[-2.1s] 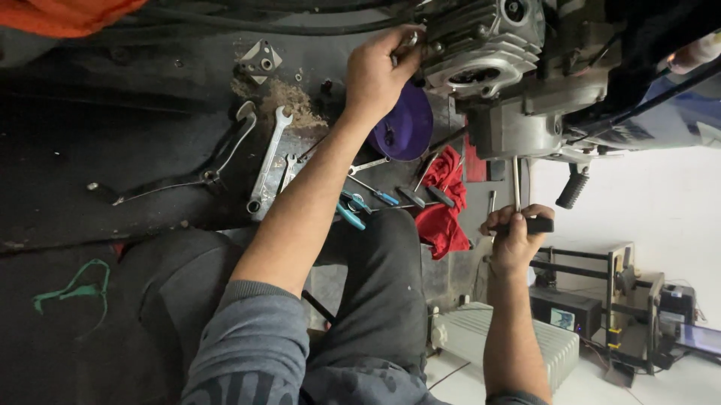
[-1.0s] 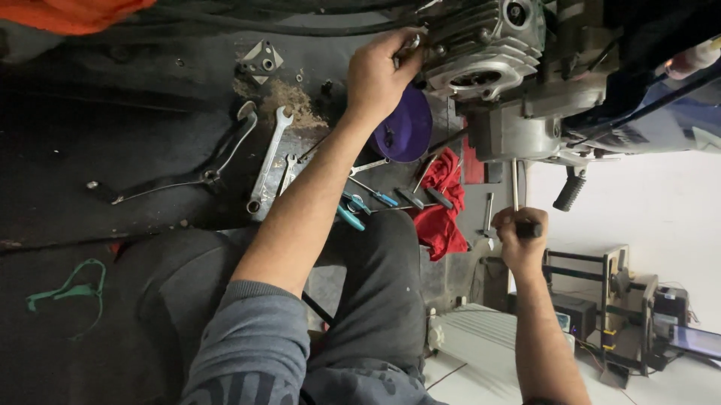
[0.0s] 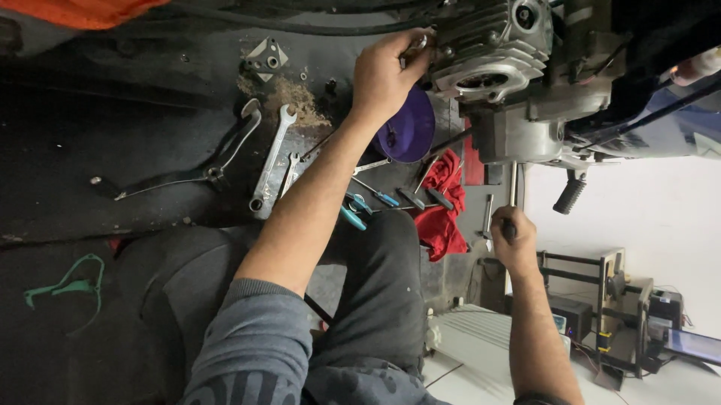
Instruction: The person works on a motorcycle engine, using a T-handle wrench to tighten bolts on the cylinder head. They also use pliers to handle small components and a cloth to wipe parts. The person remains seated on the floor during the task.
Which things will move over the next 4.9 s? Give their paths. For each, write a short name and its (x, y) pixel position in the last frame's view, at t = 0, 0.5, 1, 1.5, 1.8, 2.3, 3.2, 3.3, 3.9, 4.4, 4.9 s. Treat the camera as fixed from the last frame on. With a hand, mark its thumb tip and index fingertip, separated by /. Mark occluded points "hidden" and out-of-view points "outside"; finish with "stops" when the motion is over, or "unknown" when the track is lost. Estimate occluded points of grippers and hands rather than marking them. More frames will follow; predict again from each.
right hand: (495, 221)/(497, 217) (493, 223)/(495, 216) (491, 227)/(492, 218) (491, 234)/(489, 218) (493, 233)/(489, 217) (493, 231)/(490, 219) (491, 229)/(489, 218) (490, 229)/(487, 216) (519, 223)/(515, 206) (528, 216)/(527, 206) (519, 216)/(526, 213)

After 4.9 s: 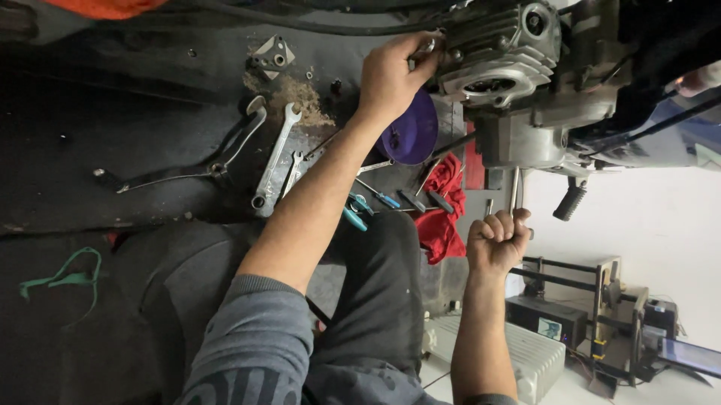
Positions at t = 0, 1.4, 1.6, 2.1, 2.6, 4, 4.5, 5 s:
small silver combination wrench: (422, 53) (423, 52) (423, 52) (423, 53) (423, 52) (420, 54) (427, 59) (428, 88)
left hand: (439, 54)/(438, 34) (439, 56)/(440, 38) (438, 56)/(440, 38) (436, 56)/(437, 36) (438, 56)/(439, 37) (435, 57)/(436, 38) (421, 51)/(430, 68) (429, 53)/(435, 87)
right hand: (521, 222)/(529, 219) (504, 219)/(508, 218) (504, 220)/(508, 219) (520, 218)/(520, 226) (520, 219)/(521, 227) (514, 219)/(517, 224) stops

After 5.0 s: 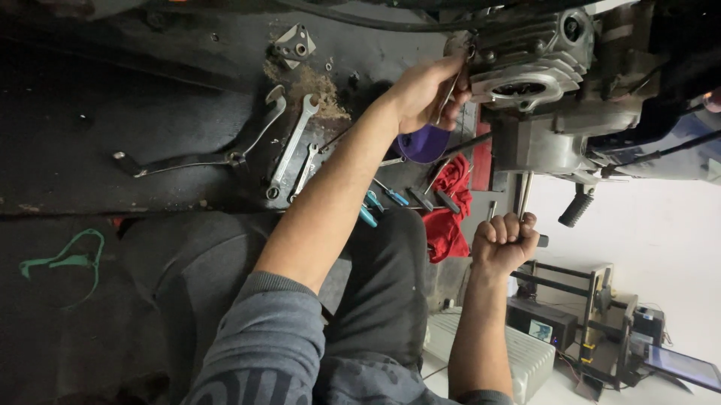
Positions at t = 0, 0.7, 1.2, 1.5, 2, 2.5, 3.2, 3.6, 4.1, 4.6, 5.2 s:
T-handle socket wrench with black grip: (522, 213) (520, 213) (522, 212) (522, 212) (523, 212) (520, 214) (535, 220) (528, 214) (533, 231) (525, 212) (533, 230)
small silver combination wrench: (453, 87) (457, 88) (459, 76) (459, 74) hidden hidden (399, 153) (376, 197) (380, 179) (383, 168) (377, 180)
left hand: (457, 51)/(460, 87) (462, 47)/(460, 96) (466, 48)/(456, 95) (463, 92)/(470, 65) (450, 68)/(455, 50) (452, 63)/(457, 47) (395, 166)/(396, 160) (375, 193)/(380, 192) (376, 181)/(381, 181) (378, 172)/(380, 173) (374, 178)/(376, 175)
right hand: (524, 224)/(528, 229) (524, 225)/(526, 230) (525, 226)/(528, 230) (524, 225)/(527, 229) (524, 225)/(527, 229) (523, 226)/(527, 230) (527, 233)/(530, 234) (511, 233)/(512, 225) (519, 260)/(516, 217) (496, 232)/(505, 225) (549, 248)/(548, 223)

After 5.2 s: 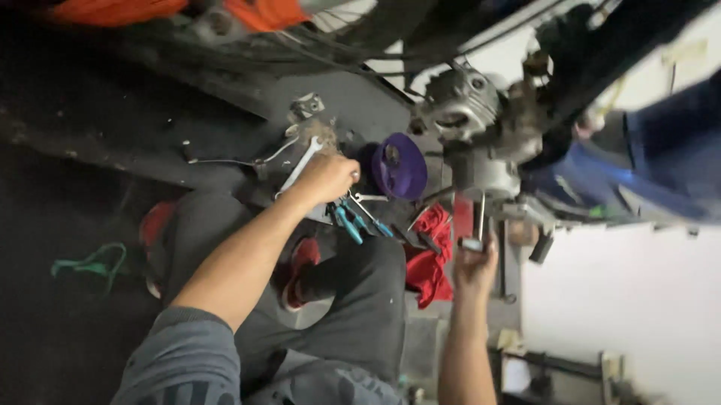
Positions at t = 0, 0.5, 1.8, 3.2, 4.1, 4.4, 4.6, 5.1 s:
small silver combination wrench: (354, 175) (342, 176) (380, 133) hidden (350, 150) hidden hidden hidden
left hand: (352, 172)/(354, 173) (342, 182)/(344, 174) (376, 135)/(384, 149) (415, 100)/(416, 103) (358, 153)/(349, 155) (338, 197)/(332, 193) (335, 201)/(331, 195) (371, 155)/(368, 145)
right hand: (492, 240)/(492, 224) (475, 234)/(480, 234) (500, 229)/(487, 238) (490, 227)/(477, 235) (497, 233)/(484, 238) (497, 234)/(485, 240) (497, 231)/(487, 241) (489, 229)/(483, 240)

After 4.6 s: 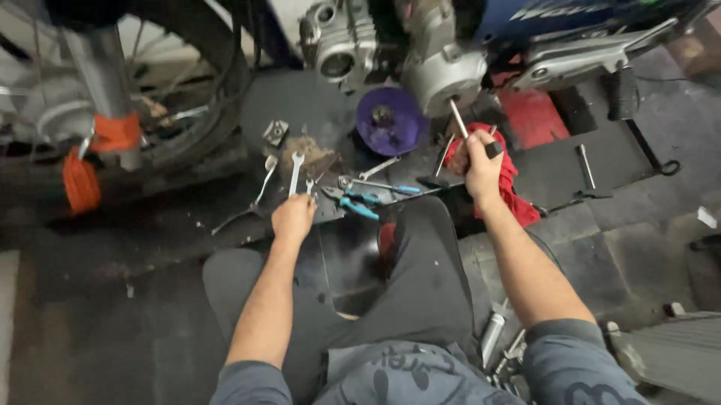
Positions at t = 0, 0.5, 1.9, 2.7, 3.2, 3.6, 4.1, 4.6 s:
left hand: (315, 205)/(310, 202) (317, 147)/(311, 140) (316, 76)/(319, 73) stops
right hand: (472, 136)/(470, 153) (466, 138)/(469, 154) (445, 155)/(453, 154) (486, 160)/(495, 135) (496, 153)/(468, 150) (493, 152)/(467, 149) (491, 152)/(468, 148) (488, 150)/(484, 137)

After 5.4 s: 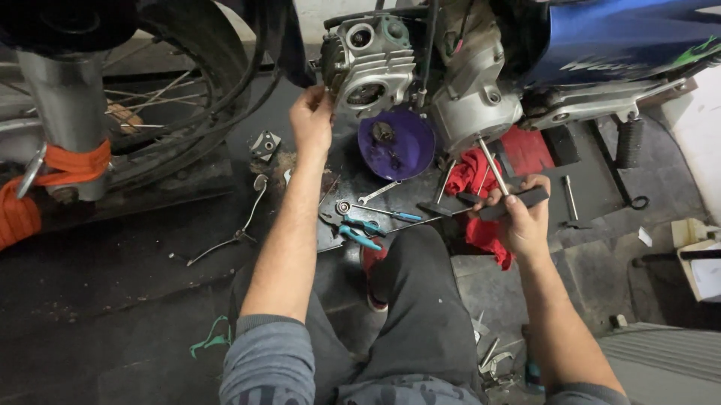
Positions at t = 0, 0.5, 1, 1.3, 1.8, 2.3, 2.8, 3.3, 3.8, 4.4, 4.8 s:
right hand: (508, 199)/(523, 186) (492, 215)/(490, 197) (491, 225)/(477, 198) (503, 210)/(505, 182) (483, 203)/(485, 184) (516, 199)/(504, 178) (507, 195)/(507, 185) (492, 195)/(496, 189) (487, 218)/(486, 189) (503, 198)/(507, 186) (496, 197)/(502, 190)

